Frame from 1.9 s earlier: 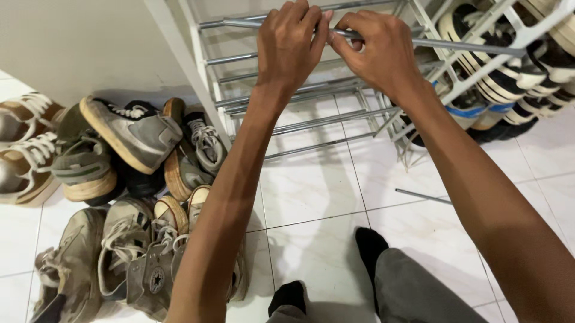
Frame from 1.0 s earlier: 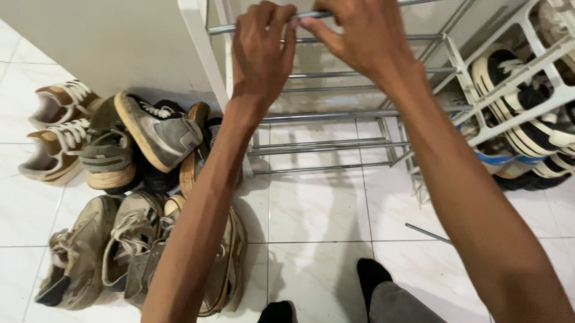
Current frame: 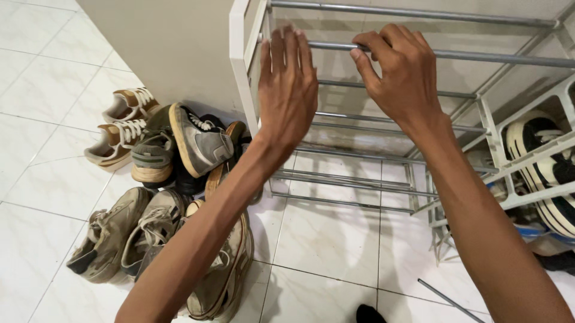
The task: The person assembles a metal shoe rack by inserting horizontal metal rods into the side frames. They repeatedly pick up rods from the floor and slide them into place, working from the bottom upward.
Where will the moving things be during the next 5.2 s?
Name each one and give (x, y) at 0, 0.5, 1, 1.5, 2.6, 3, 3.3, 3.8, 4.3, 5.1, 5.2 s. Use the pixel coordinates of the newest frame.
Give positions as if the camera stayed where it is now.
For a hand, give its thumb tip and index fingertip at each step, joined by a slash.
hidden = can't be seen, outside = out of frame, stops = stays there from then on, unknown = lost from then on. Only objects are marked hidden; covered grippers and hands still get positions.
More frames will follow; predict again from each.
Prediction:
silver metal rod: (418, 53) (426, 49) (428, 51) (423, 54) (414, 53) (412, 51) (411, 55) (411, 52) (412, 53) (407, 55) (405, 53)
left hand: (301, 77)/(296, 30) (278, 88)/(263, 67) (272, 91)/(255, 67) (269, 90)/(249, 69) (284, 88)/(260, 94) (267, 85)/(250, 43) (267, 81)/(246, 40) (260, 85)/(251, 39) (264, 84)/(255, 39) stops
right hand: (357, 54)/(361, 50) (341, 50)/(350, 44) (341, 49)/(349, 43) (337, 51)/(346, 46) (328, 52)/(335, 55) (320, 52)/(330, 46) (317, 52)/(327, 47) (316, 51)/(326, 52) (311, 48)/(318, 55) (303, 52)/(314, 56) (302, 48)/(312, 53)

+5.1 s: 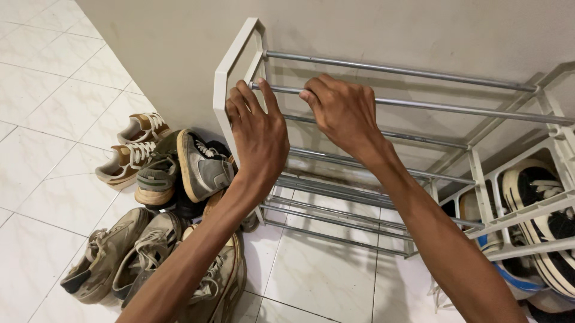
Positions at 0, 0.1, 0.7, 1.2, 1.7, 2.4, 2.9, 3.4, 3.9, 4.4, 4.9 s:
silver metal rod: (400, 103) (398, 102) (403, 107) (400, 106) (402, 103) (398, 101) (389, 100) (386, 101) (385, 102) (385, 102) (398, 103)
left hand: (265, 121)/(255, 80) (266, 121)/(257, 81) (271, 119)/(264, 78) (353, 117)/(351, 88) (518, 126)/(535, 109) (523, 129)/(574, 119) (521, 125)/(570, 116) (520, 125)/outside (515, 130)/(570, 124) (538, 134)/(571, 124) (574, 131)/outside
right hand: (302, 94)/(313, 98) (301, 91)/(310, 95) (303, 94)/(317, 96) (373, 98)/(381, 98) (515, 152)/outside (551, 181)/outside (566, 178)/outside (568, 183)/outside outside (572, 181)/outside (558, 175)/outside

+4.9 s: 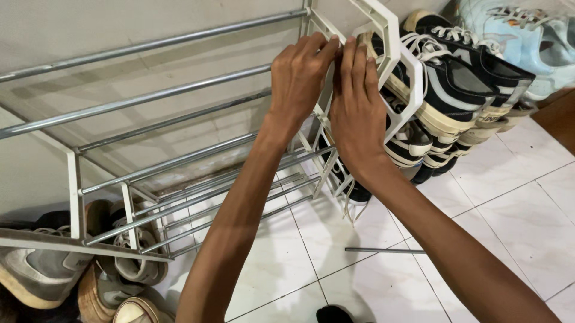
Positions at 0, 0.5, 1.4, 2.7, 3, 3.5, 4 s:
silver metal rod: (184, 89) (181, 89) (183, 90) (185, 93) (183, 92) (172, 94) (168, 94)
left hand: (331, 52)/(334, 42) (332, 54)/(330, 46) (327, 56)/(333, 42) (328, 53)/(328, 47) (330, 50)/(326, 44) (318, 56)/(303, 57) (317, 50)/(306, 58)
right hand: (341, 93)/(351, 54) (342, 93)/(345, 57) (339, 95)/(346, 58) (340, 91)/(348, 56) (338, 92)/(346, 56) (331, 76)/(347, 37) (333, 78)/(336, 40)

